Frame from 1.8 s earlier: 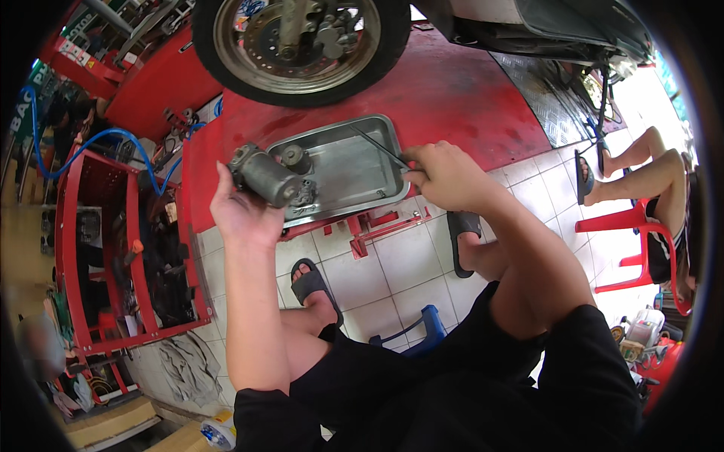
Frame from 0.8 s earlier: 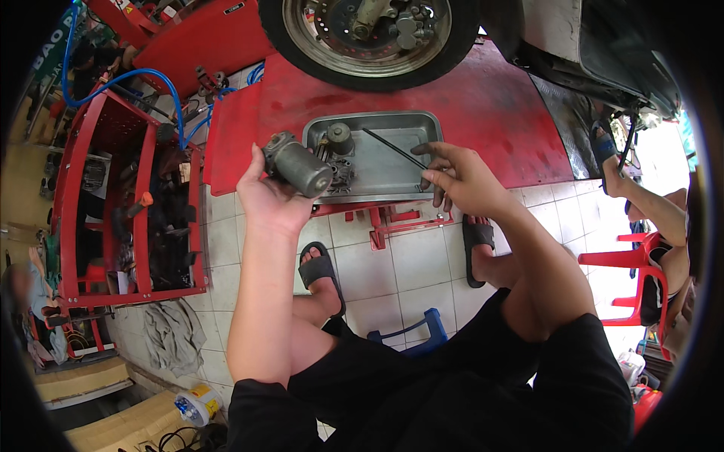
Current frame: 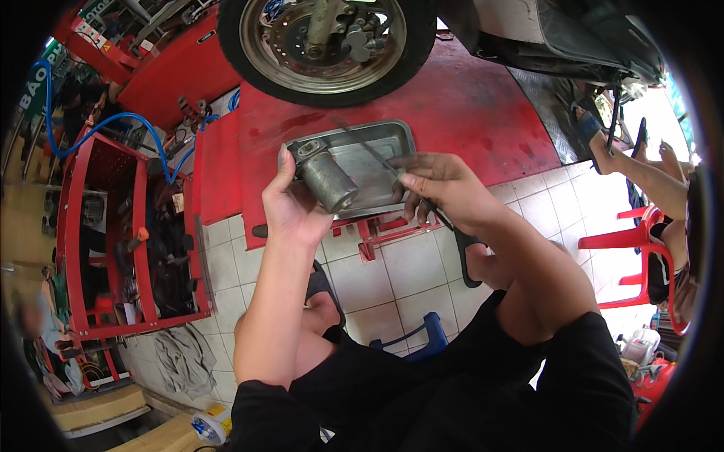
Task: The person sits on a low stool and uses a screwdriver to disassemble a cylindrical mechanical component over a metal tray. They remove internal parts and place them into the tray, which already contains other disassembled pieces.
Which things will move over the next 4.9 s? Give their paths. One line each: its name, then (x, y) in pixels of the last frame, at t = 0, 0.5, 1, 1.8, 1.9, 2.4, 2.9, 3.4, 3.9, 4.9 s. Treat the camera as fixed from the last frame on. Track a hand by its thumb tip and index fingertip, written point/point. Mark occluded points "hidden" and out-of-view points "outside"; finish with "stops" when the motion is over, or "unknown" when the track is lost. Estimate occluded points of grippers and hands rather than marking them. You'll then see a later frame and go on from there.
grey cylindrical starter motor: (322, 175) (308, 168) (288, 184) (272, 198) (272, 197) (256, 198) (271, 198) (280, 197) (294, 200) (275, 208)
long black screwdriver: (398, 175) (392, 189) (378, 199) (378, 196) (380, 195) (413, 186) (443, 185) (445, 173) (434, 185) (424, 175)
left hand: (284, 149)/(309, 144) (266, 136)/(294, 137) (241, 155)/(268, 157) (227, 168)/(256, 169) (230, 167)/(257, 169) (220, 168)/(240, 171) (238, 167)/(252, 168) (246, 165)/(263, 167) (262, 163)/(286, 171) (242, 175)/(273, 181)
right hand: (403, 178)/(388, 167) (410, 201)/(394, 184) (391, 211)/(383, 201) (390, 208)/(383, 200) (393, 207)/(387, 199) (424, 193)/(420, 189) (458, 189)/(454, 185) (464, 182)/(460, 176) (452, 191)/(447, 188) (432, 185)/(433, 187)

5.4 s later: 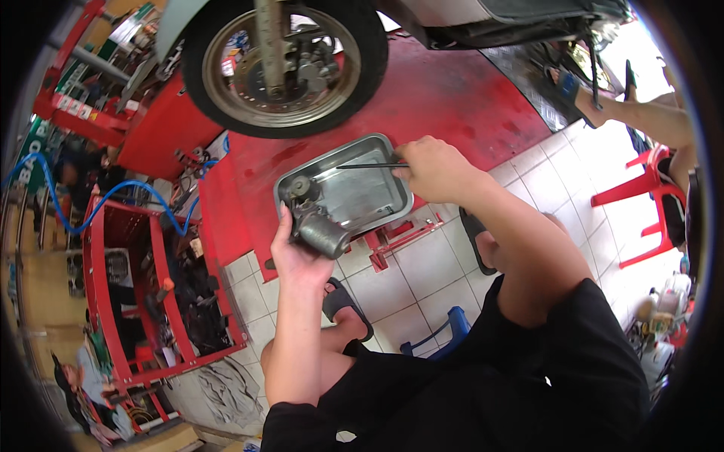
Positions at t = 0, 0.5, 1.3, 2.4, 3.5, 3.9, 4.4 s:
grey cylindrical starter motor: (319, 231) (310, 225) (305, 203) (330, 202) (366, 197) stops
long black screwdriver: (402, 165) (371, 175) (369, 201) (388, 209) (409, 222) (402, 232) (404, 231)
left hand: (279, 208)/(304, 203) (261, 201)/(307, 191) (262, 194)/(287, 177) (295, 185)/(314, 177) (353, 163)/(359, 169) stops
right hand: (405, 176)/(406, 166) (387, 174)/(393, 169) (383, 206)/(383, 204) (399, 216)/(397, 216) (416, 247)/(413, 230) (408, 249)/(403, 236) (415, 253)/(407, 239)

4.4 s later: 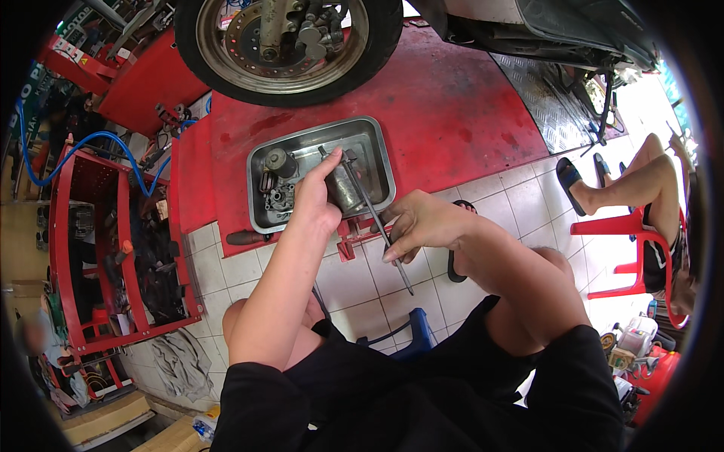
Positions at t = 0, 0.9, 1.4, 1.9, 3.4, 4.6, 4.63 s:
left hand: (336, 146)/(346, 155) (339, 149)/(347, 154) (337, 147)/(346, 154) (338, 147)/(347, 153) (342, 149)/(349, 158) (347, 157)/(351, 164) (347, 157)/(352, 164)

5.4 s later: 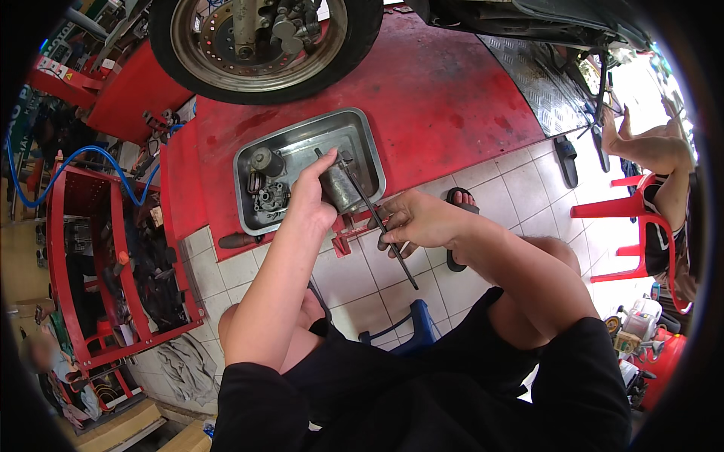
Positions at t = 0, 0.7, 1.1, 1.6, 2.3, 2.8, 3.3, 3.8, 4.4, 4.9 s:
grey cylindrical starter motor: (339, 184) (339, 183) (340, 184) (340, 185) (331, 180) (244, 181) (243, 203) (238, 212) (247, 207) (253, 206)
long black screwdriver: (379, 223) (380, 224) (378, 224) (378, 226) (385, 242) (367, 173) (349, 145) (347, 154) (378, 160) (362, 161)
left hand: (332, 146)/(340, 152) (333, 147)/(340, 154) (333, 147)/(340, 154) (335, 148)/(339, 156) (319, 148)/(317, 153) (211, 150)/(224, 150) (213, 174)/(227, 171) (208, 184)/(222, 181) (219, 178)/(231, 173) (227, 174)/(240, 171)
right hand: (385, 236)/(378, 219) (380, 239)/(379, 221) (378, 244)/(378, 230) (378, 243)/(378, 232) (377, 250)/(381, 241) (367, 175)/(351, 169) (328, 147)/(350, 159) (328, 145)/(340, 161) (360, 153)/(375, 163) (348, 164)/(356, 165)

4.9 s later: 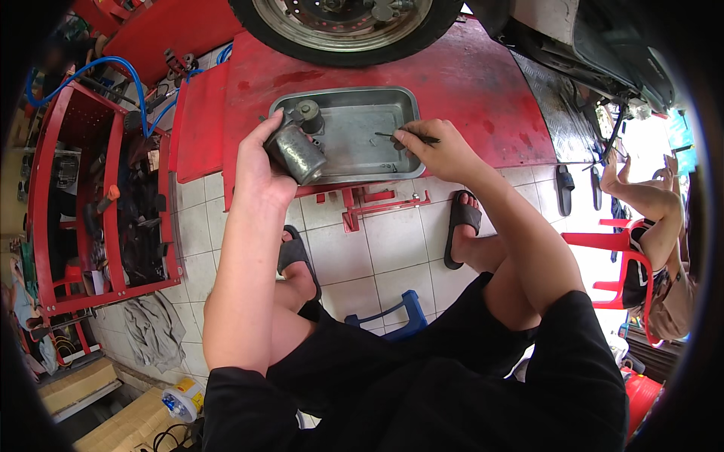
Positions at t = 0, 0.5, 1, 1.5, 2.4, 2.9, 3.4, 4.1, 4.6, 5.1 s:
grey cylindrical starter motor: (294, 151) (294, 151) (294, 149) (303, 149) (308, 150) (308, 150) (311, 150) (314, 150) (314, 150) (312, 143)
long black screwdriver: (409, 137) (399, 144) (422, 142) (427, 137) (414, 141) (423, 135) (428, 141) (429, 141) (433, 145) (424, 84)
left hand: (277, 111)/(289, 113) (278, 111)/(288, 112) (276, 110)/(288, 112) (287, 110)/(298, 112) (291, 109)/(302, 113) (292, 110)/(302, 113) (295, 109)/(306, 113) (298, 108)/(310, 114) (299, 109)/(312, 114) (290, 104)/(304, 108)
right hand: (398, 135)/(401, 140) (389, 142)/(391, 146) (413, 140)/(417, 143) (415, 137)/(421, 141) (400, 141)/(405, 145) (409, 133)/(413, 138) (414, 137)/(427, 145) (413, 138)/(423, 147) (419, 131)/(429, 149) (453, 120)/(421, 91)

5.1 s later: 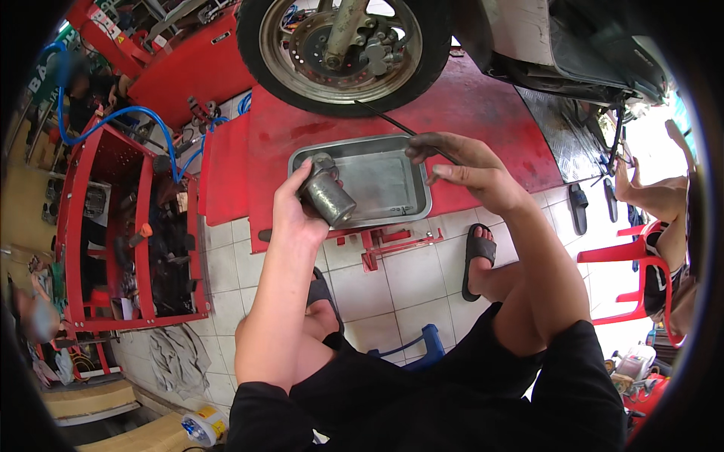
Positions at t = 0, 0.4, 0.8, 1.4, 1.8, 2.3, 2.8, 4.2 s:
grey cylindrical starter motor: (326, 193) (319, 175) (339, 187) (398, 180) (369, 184) (368, 180) (352, 186) (299, 174)
long black screwdriver: (415, 136) (409, 196) (378, 178) (420, 157) (442, 173) (462, 203) (483, 240) hidden
left hand: (305, 160)/(317, 162) (289, 153)/(313, 146) (319, 158)/(335, 158) (350, 154)/(385, 153) (344, 152)/(374, 160) (335, 147)/(364, 157) (327, 153)/(351, 160) (266, 167)/(300, 148)
right hand: (441, 167)/(415, 142) (427, 225)/(392, 198) (373, 225)/(384, 184) (407, 202)/(410, 170) (456, 158)/(439, 158) outside (503, 217)/(497, 228) (626, 380)/(631, 370)

